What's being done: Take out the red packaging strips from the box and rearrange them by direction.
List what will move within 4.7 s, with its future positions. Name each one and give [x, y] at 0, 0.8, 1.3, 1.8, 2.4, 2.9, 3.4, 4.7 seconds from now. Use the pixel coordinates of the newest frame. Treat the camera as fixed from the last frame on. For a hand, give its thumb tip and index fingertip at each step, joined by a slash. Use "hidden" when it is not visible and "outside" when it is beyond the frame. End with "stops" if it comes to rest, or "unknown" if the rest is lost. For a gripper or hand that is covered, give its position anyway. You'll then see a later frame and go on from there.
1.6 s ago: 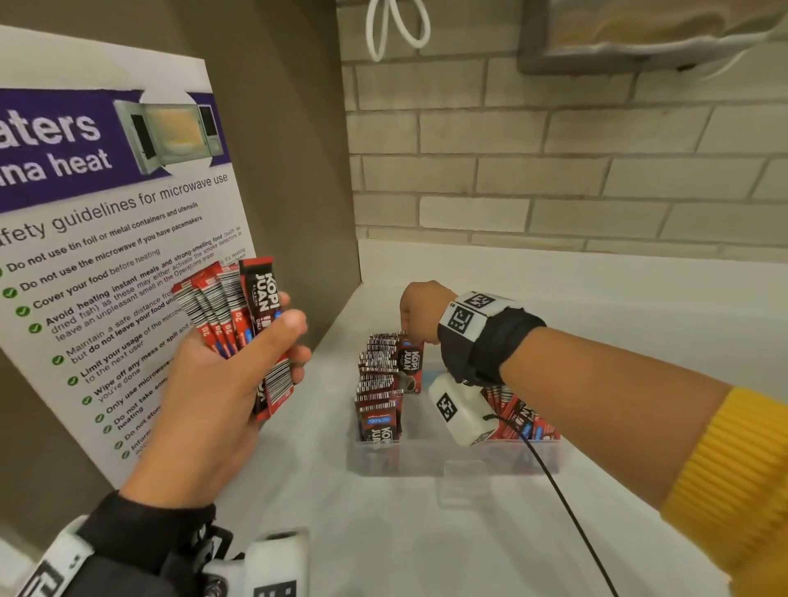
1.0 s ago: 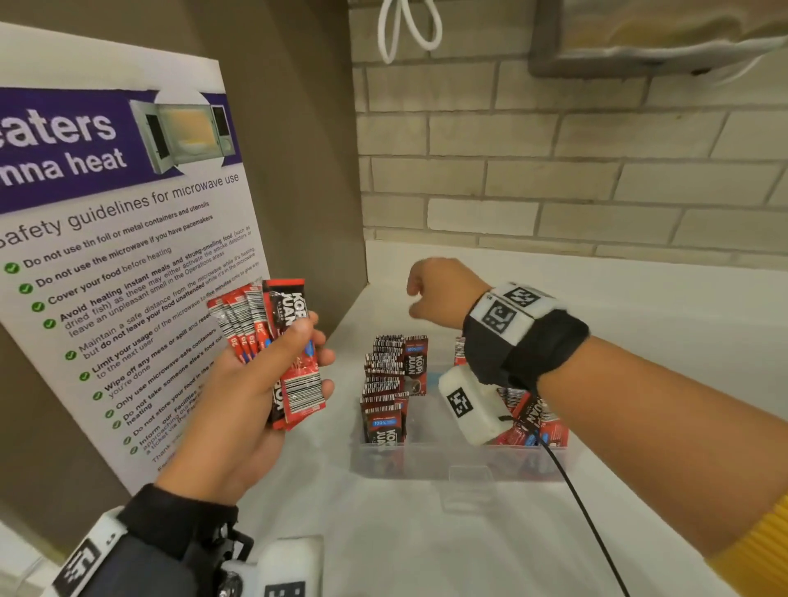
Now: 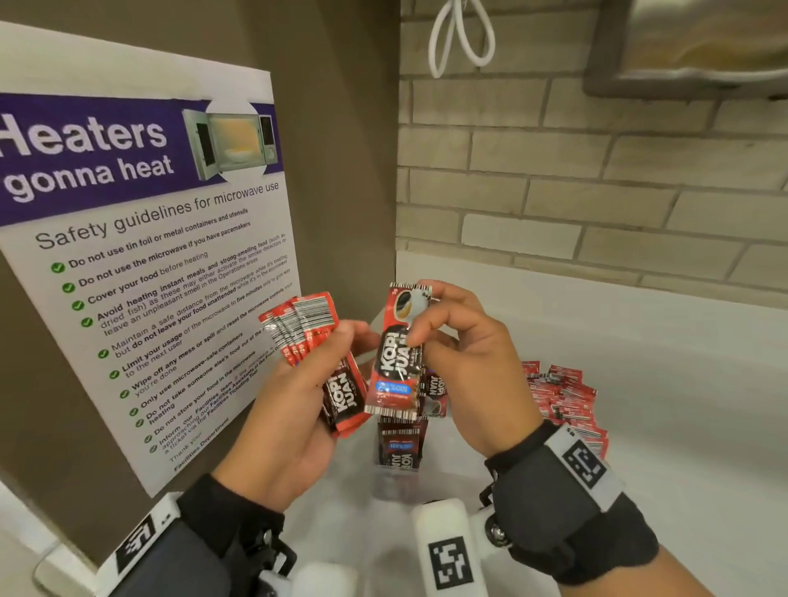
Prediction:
bunch of red coffee sachets: [320, 357] [357, 298] [368, 306] [296, 334] [281, 371] [304, 386] [312, 391] [332, 355]
red and black coffee sachet: [399, 352] [448, 368] [447, 331] [450, 384] [440, 390] [439, 390] [437, 390] hidden
left hand: [354, 330]/[372, 332] [422, 334]/[412, 309] [426, 336]/[417, 319] [364, 319]/[350, 319] [334, 372]/[336, 355] [357, 387]/[355, 364] [374, 396]/[364, 372] [374, 349]/[391, 329]
right hand: [405, 349]/[406, 348] [461, 359]/[454, 365] [459, 306]/[459, 286] [469, 361]/[464, 358] [450, 373]/[453, 363] [445, 370]/[452, 356] [444, 374]/[454, 359] [372, 370]/[363, 347]

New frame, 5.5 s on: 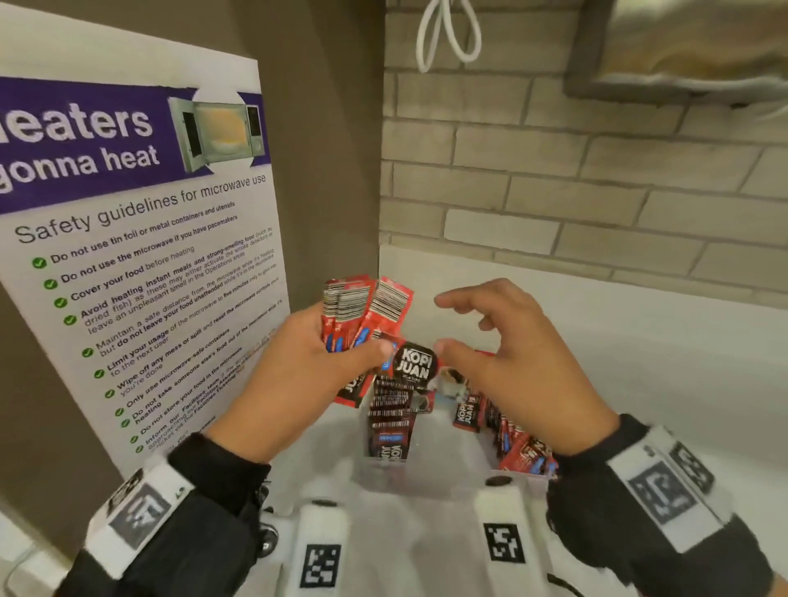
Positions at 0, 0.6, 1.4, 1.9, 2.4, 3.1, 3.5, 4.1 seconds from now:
bunch of red coffee sachets: [355, 326] [309, 315] [303, 355] [335, 343] [349, 349] [327, 323] [348, 289] [305, 320]
red and black coffee sachet: [416, 366] [446, 375] [423, 390] hidden hidden hidden hidden hidden
red and black coffee sachet: hidden [339, 323] [330, 363] [373, 354] [380, 344] [411, 324] [420, 328] [428, 387]
left hand: [391, 341]/[390, 315] [355, 313]/[354, 285] [343, 357]/[346, 323] [377, 342]/[391, 324] [370, 331]/[398, 342] [377, 324]/[376, 315] [390, 283]/[398, 290] [316, 274]/[347, 299]
right hand: [433, 344]/[426, 304] [462, 350]/[448, 341] [436, 381]/[450, 361] [359, 390]/[373, 359] [360, 375]/[369, 323] [430, 336]/[447, 320] [419, 303]/[415, 286] [453, 355]/[442, 355]

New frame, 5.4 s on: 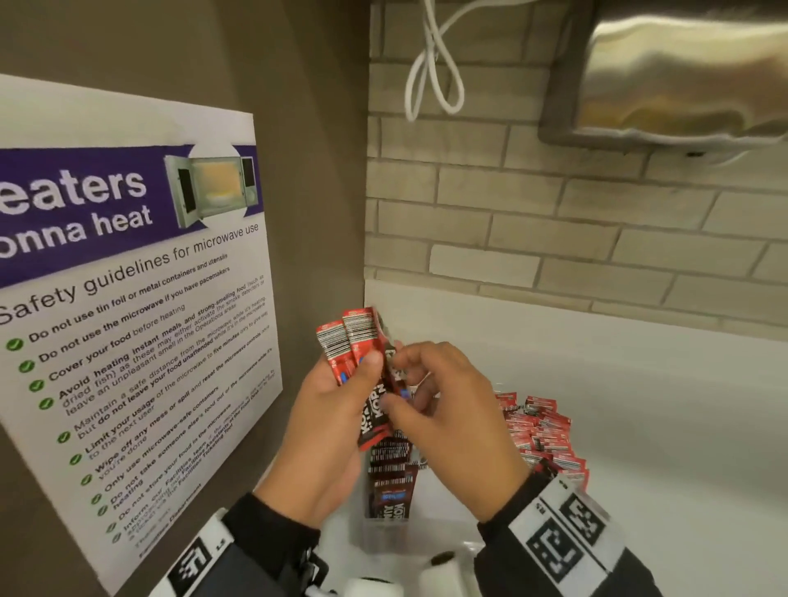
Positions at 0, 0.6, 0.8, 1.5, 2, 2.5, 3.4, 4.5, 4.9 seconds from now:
bunch of red coffee sachets: [357, 367] [342, 353] [343, 339] [308, 351] [305, 376] [349, 397] hidden hidden hidden
red and black coffee sachet: [390, 363] [420, 359] [414, 368] [430, 437] [425, 438] [419, 447] [419, 447] hidden hidden
red and black coffee sachet: hidden [353, 348] [354, 337] [320, 350] [314, 371] [367, 394] [414, 346] [422, 446] [421, 450]
red and black coffee sachet: hidden hidden hidden hidden hidden hidden [352, 341] [324, 399] [352, 387]
left hand: [378, 352]/[391, 337] [390, 367]/[393, 346] [392, 353]/[377, 339] [357, 341]/[341, 345] [340, 358]/[340, 369] [371, 399]/[391, 360] [406, 337]/[396, 328] [346, 381]/[356, 360] [359, 372]/[364, 357]
right hand: [383, 389]/[381, 361] [440, 341]/[446, 323] [422, 384]/[431, 376] [451, 413]/[443, 405] [438, 429]/[450, 403] [403, 356]/[374, 302] [424, 352]/[436, 339] [440, 428]/[444, 405] [442, 384]/[452, 366]

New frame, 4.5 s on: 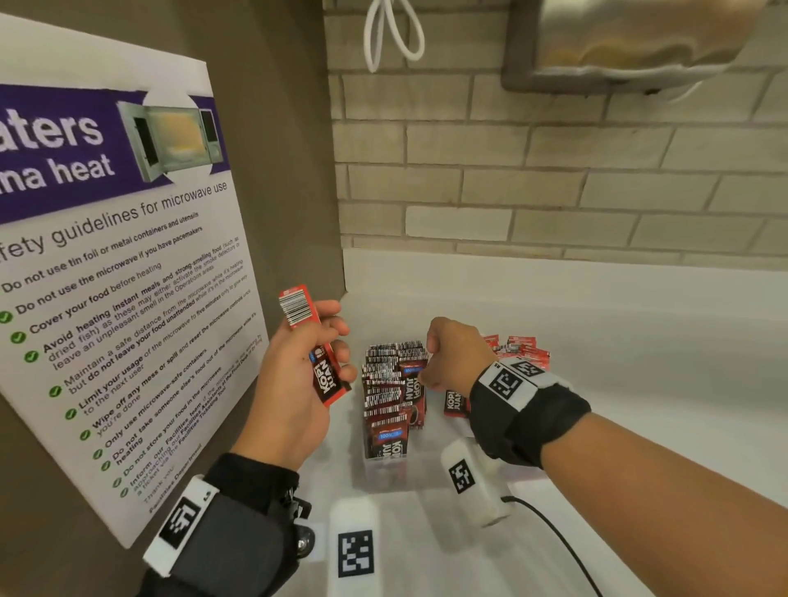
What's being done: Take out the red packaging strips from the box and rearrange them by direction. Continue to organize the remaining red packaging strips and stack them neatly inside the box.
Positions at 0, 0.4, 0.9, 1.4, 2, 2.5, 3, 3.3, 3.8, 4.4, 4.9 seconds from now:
red and black coffee sachet: [314, 346] [340, 334] [363, 332] [401, 309] [414, 387] stops
small bunch of red coffee sachets: [456, 378] [456, 378] [456, 378] [456, 378] [456, 378] [456, 378] [456, 378] [456, 378] [460, 360] [467, 354] [496, 297]
left hand: [333, 331]/[341, 308] [345, 322]/[349, 306] [321, 269]/[403, 303] [406, 274]/[397, 249] [350, 345]/[365, 345] [357, 352]/[393, 366] [328, 344]/[340, 339] [360, 329]/[368, 307] [496, 407]/[496, 373] [502, 404]/[478, 361] [504, 406]/[505, 362]
right hand: [429, 374]/[431, 351] [427, 330]/[436, 311] [375, 294]/[369, 280] [411, 324]/[412, 313] [418, 411]/[426, 408] [411, 408]/[418, 419] [424, 428]/[427, 425] [463, 315]/[455, 315] [466, 354]/[449, 345] [466, 328]/[453, 324] [497, 255]/[483, 254]

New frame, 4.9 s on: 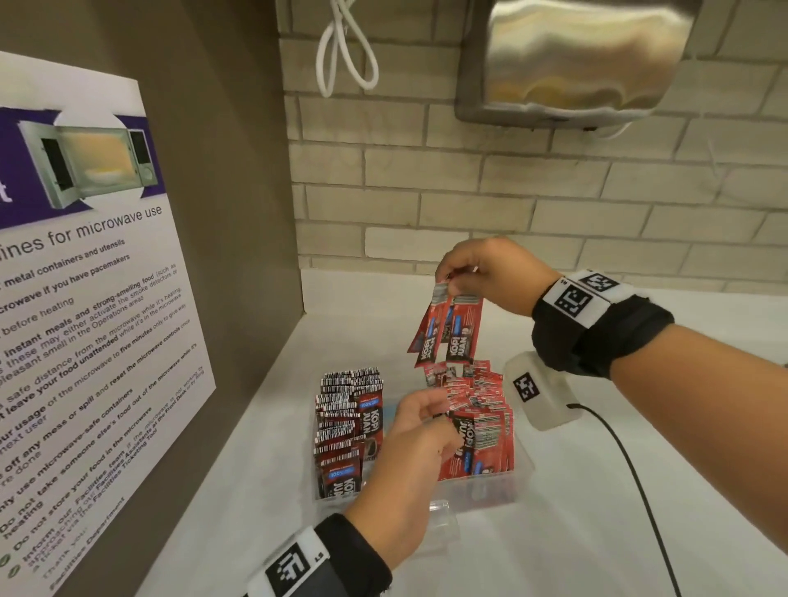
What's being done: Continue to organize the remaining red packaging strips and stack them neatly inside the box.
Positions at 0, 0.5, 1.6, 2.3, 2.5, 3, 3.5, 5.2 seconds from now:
small bunch of red coffee sachets: [447, 326] [392, 347] [294, 344] [282, 368] [318, 396] [195, 387] [205, 396] hidden
red and black coffee sachet: hidden hidden [351, 337] [367, 318] [369, 319] [388, 418] [371, 429] [392, 468]
left hand: [457, 436]/[458, 390] [402, 323]/[416, 306] [338, 329]/[342, 314] [336, 362]/[324, 340] [373, 384]/[359, 353] [136, 325]/[232, 346] [155, 341]/[239, 360] unknown
right hand: [450, 281]/[437, 280] [378, 285]/[360, 267] [373, 400]/[345, 358] [410, 289]/[416, 258] [393, 293]/[397, 269] [409, 388]/[402, 387] [387, 402]/[384, 394] [386, 466]/[377, 460]

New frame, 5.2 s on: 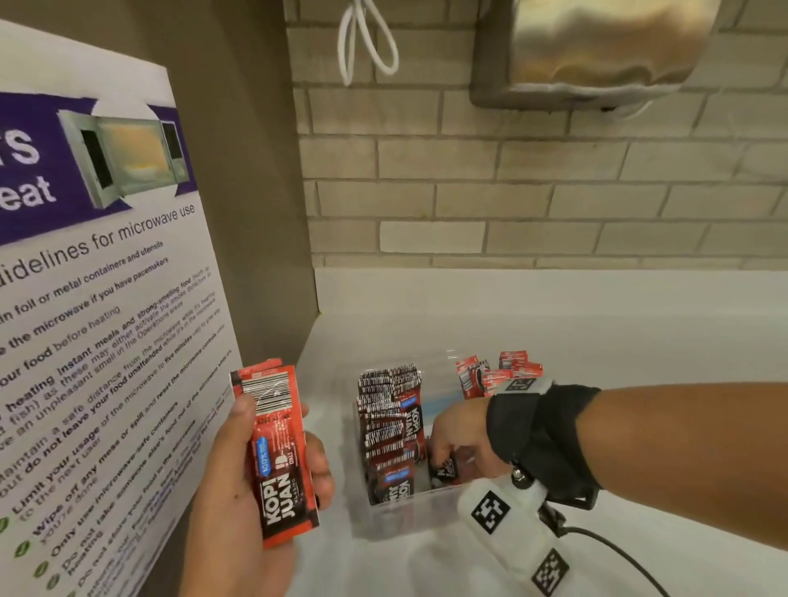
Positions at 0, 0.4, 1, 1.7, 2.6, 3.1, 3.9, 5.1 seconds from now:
small bunch of red coffee sachets: hidden [290, 445] [293, 453] [305, 449] [298, 457] [297, 463] [303, 473] [359, 361]
red and black coffee sachet: [443, 468] [444, 466] [438, 466] [445, 466] [417, 425] [427, 455] [419, 429] hidden
right hand: [435, 466]/[429, 461] [435, 465]/[430, 461] [451, 479]/[444, 479] [456, 432]/[451, 431] [426, 411]/[416, 396] [427, 453]/[434, 408] [428, 446]/[438, 434] [366, 408]/[385, 377]

